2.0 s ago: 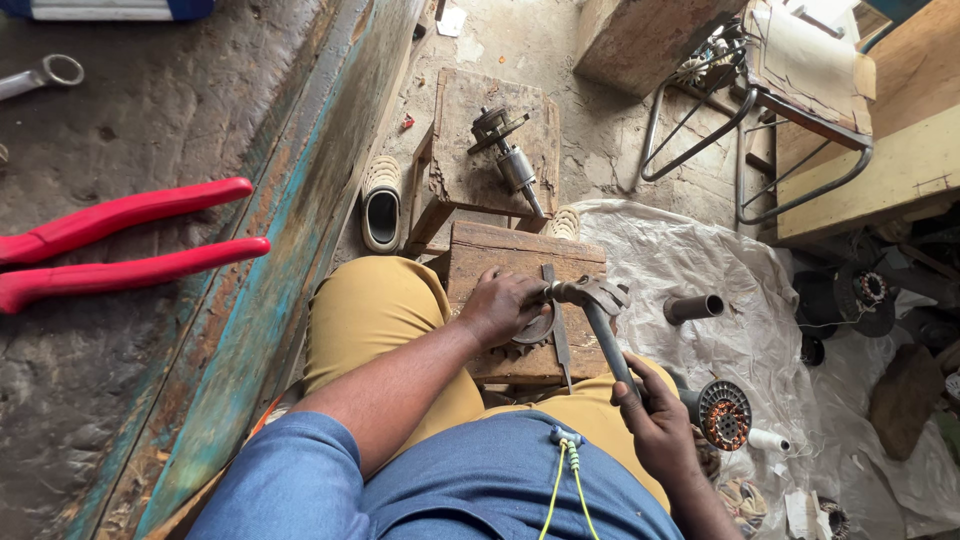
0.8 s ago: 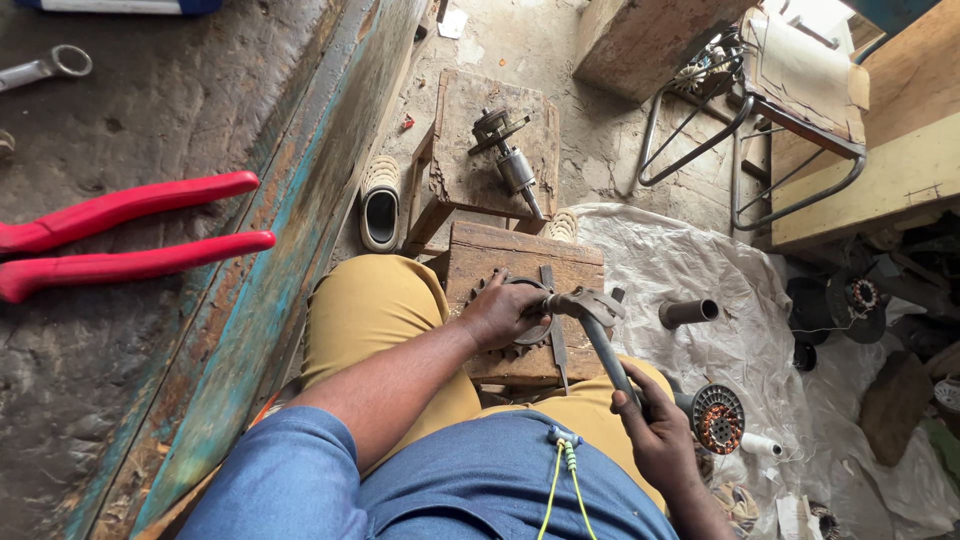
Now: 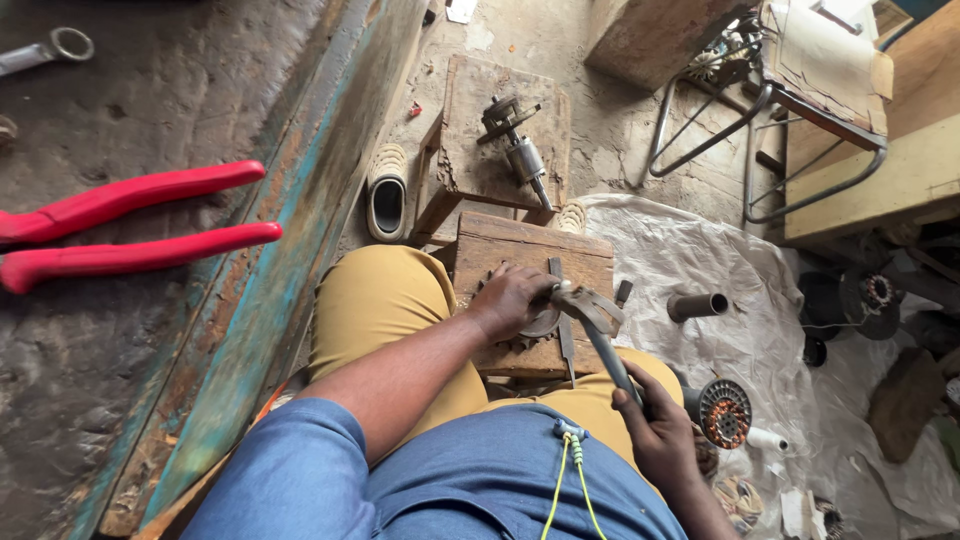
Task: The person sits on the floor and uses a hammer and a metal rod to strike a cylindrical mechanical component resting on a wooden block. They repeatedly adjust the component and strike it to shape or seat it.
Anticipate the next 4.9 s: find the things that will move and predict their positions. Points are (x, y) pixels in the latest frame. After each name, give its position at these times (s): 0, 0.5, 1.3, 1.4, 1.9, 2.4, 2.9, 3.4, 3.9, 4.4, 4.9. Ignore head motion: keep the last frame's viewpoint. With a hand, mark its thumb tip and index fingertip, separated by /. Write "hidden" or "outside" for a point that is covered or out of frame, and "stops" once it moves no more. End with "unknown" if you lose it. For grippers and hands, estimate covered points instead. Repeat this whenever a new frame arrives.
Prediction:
claw hammer: (603, 342) (626, 334) (636, 335) (636, 337) (637, 341) (633, 337) (624, 340) (617, 340) (635, 342) (620, 334) (625, 320)
short metal rod: (549, 294) (556, 300) (560, 306) (561, 305) (559, 307) (557, 307) (554, 307) (551, 302) (541, 285) (536, 275) (544, 284)
left hand: (551, 304)/(558, 283) (562, 315)/(563, 292) (566, 325)/(566, 306) (567, 326)/(567, 305) (569, 327)/(570, 303) (570, 324)/(572, 299) (572, 324)/(571, 298) (566, 318)/(562, 300) (549, 301)/(548, 268) (545, 287)/(538, 263) (552, 301)/(555, 273)
right hand: (619, 397)/(625, 365) (638, 392)/(644, 363) (649, 396)/(658, 366) (649, 397)/(658, 367) (646, 401)/(655, 371) (647, 398)/(655, 371) (634, 401)/(641, 375) (622, 398)/(625, 374) (636, 390)/(637, 371) (629, 385)/(629, 365) (637, 370)/(647, 329)

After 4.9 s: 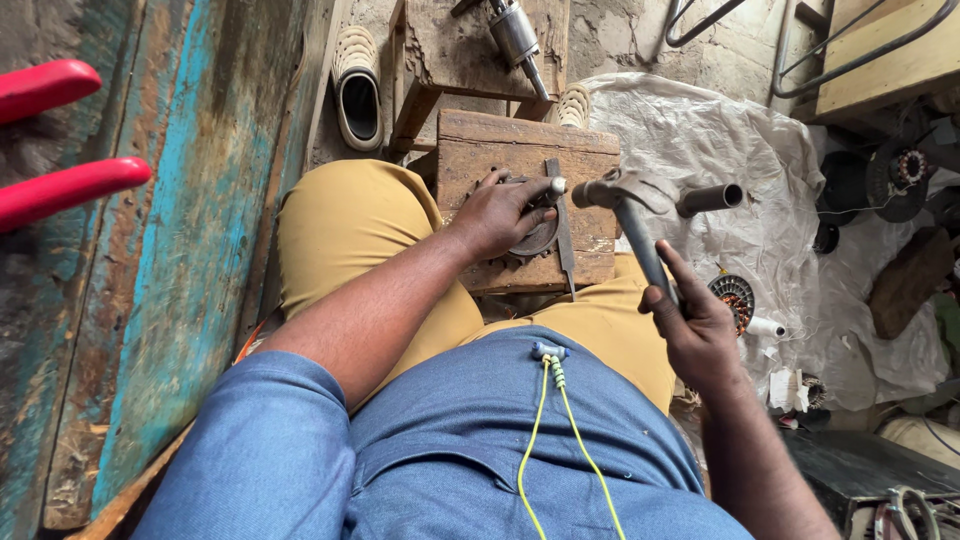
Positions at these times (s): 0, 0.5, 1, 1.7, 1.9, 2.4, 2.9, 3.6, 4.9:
claw hammer: (638, 237) (632, 196) (641, 213) (643, 234) (643, 235) (646, 240) (636, 222) (611, 230) (635, 261)
short metal rod: (543, 197) (548, 196) (555, 195) (562, 206) (564, 209) (564, 203) (555, 194) (546, 197) (533, 193)
right hand: (649, 295)/(664, 246) (646, 262)/(653, 211) (648, 276)/(660, 232) (651, 292)/(657, 251) (650, 295)/(657, 255) (655, 299)/(662, 259) (646, 283)/(654, 240) (627, 294)/(632, 251) (633, 297)/(646, 262)

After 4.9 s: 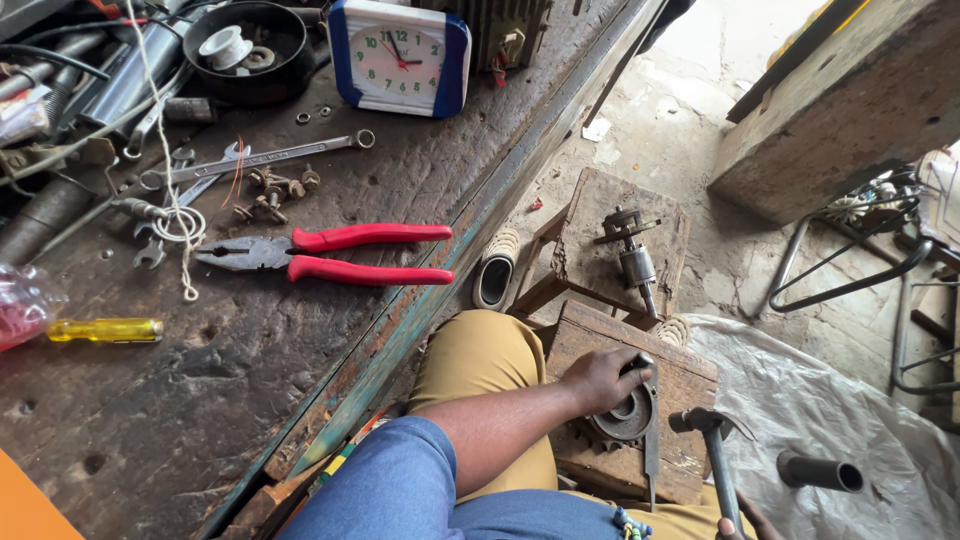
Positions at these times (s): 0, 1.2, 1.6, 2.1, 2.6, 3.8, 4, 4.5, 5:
claw hammer: (718, 463) (700, 361) (710, 367) (710, 363) (702, 367) (699, 356) (694, 365) (727, 384) (702, 364)
right hand: (715, 501)/(730, 470) (731, 417)/(728, 377) (735, 421)/(734, 382) (732, 415)/(732, 377) (730, 420)/(729, 382) (729, 415)/(729, 372) (725, 422)/(726, 382) (748, 447)/(757, 406) (728, 420)/(727, 379)

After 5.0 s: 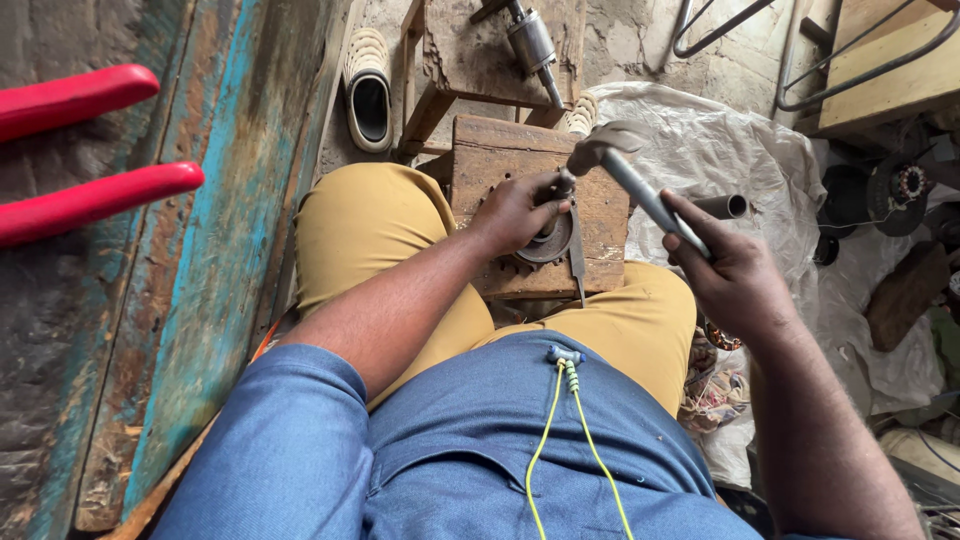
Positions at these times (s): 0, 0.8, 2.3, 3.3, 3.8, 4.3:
claw hammer: (633, 181) (638, 192) (679, 292) (677, 315) (669, 310) (631, 320)
short metal rod: (555, 187) (561, 192) (576, 205) (560, 206) (570, 210) (568, 201)
left hand: (568, 207)/(566, 184) (569, 213)/(571, 191) (587, 225)/(588, 188) (569, 225)/(570, 191) (567, 230)/(580, 189) (573, 223)/(572, 177)
right hand: (664, 242)/(663, 193) (664, 257)/(671, 209) (694, 338)/(699, 306) (679, 346)/(689, 316) (675, 347)/(683, 320) (647, 343)/(646, 317)

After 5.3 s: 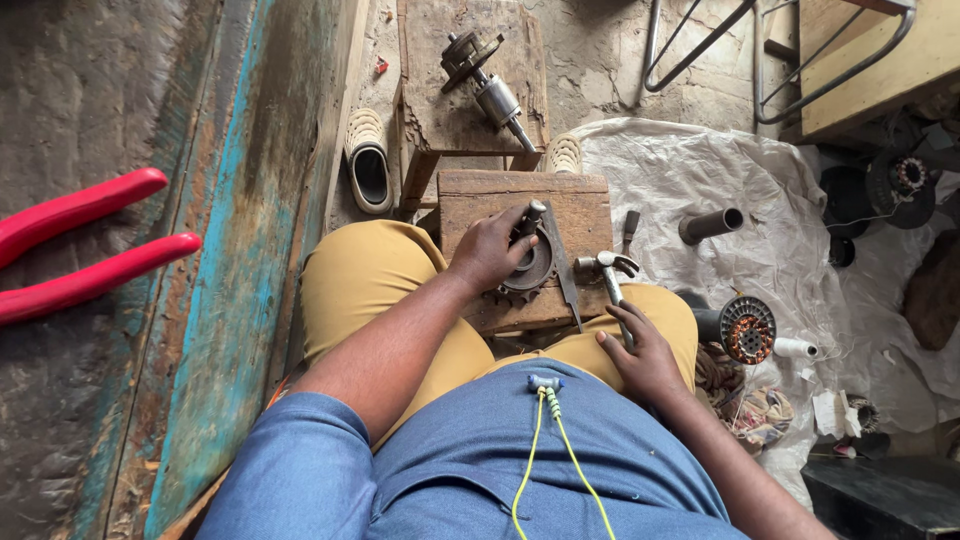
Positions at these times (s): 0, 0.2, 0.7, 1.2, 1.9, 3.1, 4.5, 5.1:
claw hammer: (614, 289) (612, 271) (612, 271) (612, 271) (612, 271) (613, 318) (613, 303) (613, 303)
short metal rod: (528, 220) (532, 222) (501, 207) (509, 208) (516, 212) (528, 217) (519, 231) (519, 230)
left hand: (535, 239)/(528, 207) (536, 242)/(531, 212) (509, 201)/(503, 188) (516, 202)/(506, 194) (528, 208)/(511, 204) (535, 214)/(516, 188) (533, 219)/(507, 196) (532, 220)/(512, 210)
right hand: (601, 336)/(610, 306) (585, 322)/(593, 287) (541, 286)/(562, 247) (548, 265)/(544, 248) (540, 252)/(548, 249) (589, 239)/(584, 239) (550, 287)/(554, 286) (552, 284)/(548, 287)

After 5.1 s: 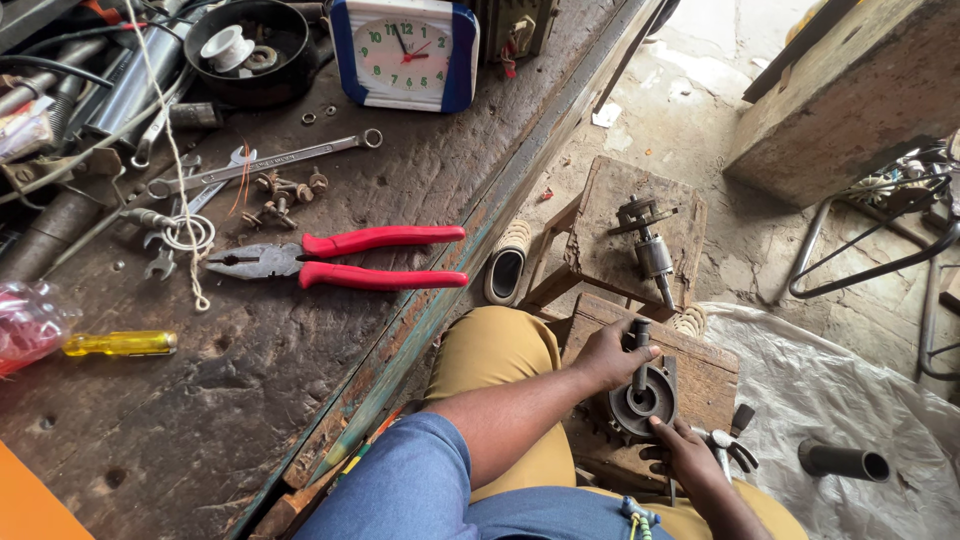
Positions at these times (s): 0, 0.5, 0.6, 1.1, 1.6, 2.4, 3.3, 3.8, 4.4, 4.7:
claw hammer: (725, 457) (725, 457) (725, 457) (725, 457) (722, 458) (742, 434) (754, 369) (743, 375) (744, 371) (749, 364)
short metal rod: (641, 357) (638, 353) (636, 352) (637, 335) (641, 334) (657, 358) stops
left hand: (658, 352)/(638, 338) (655, 347)/(638, 334) (655, 347)/(637, 335) (655, 343)/(638, 320) (655, 348)/(648, 326) (660, 379)/(662, 348) (663, 389)/(671, 367) stops
right hand: (655, 420)/(647, 422) (659, 423)/(667, 411) (662, 423)/(673, 410) (670, 403)/(676, 379) (708, 427)/(728, 402) (724, 435)/(754, 406) (735, 392)/(748, 358) (723, 400)/(737, 365) (721, 394)/(733, 359) (724, 386)/(736, 350)

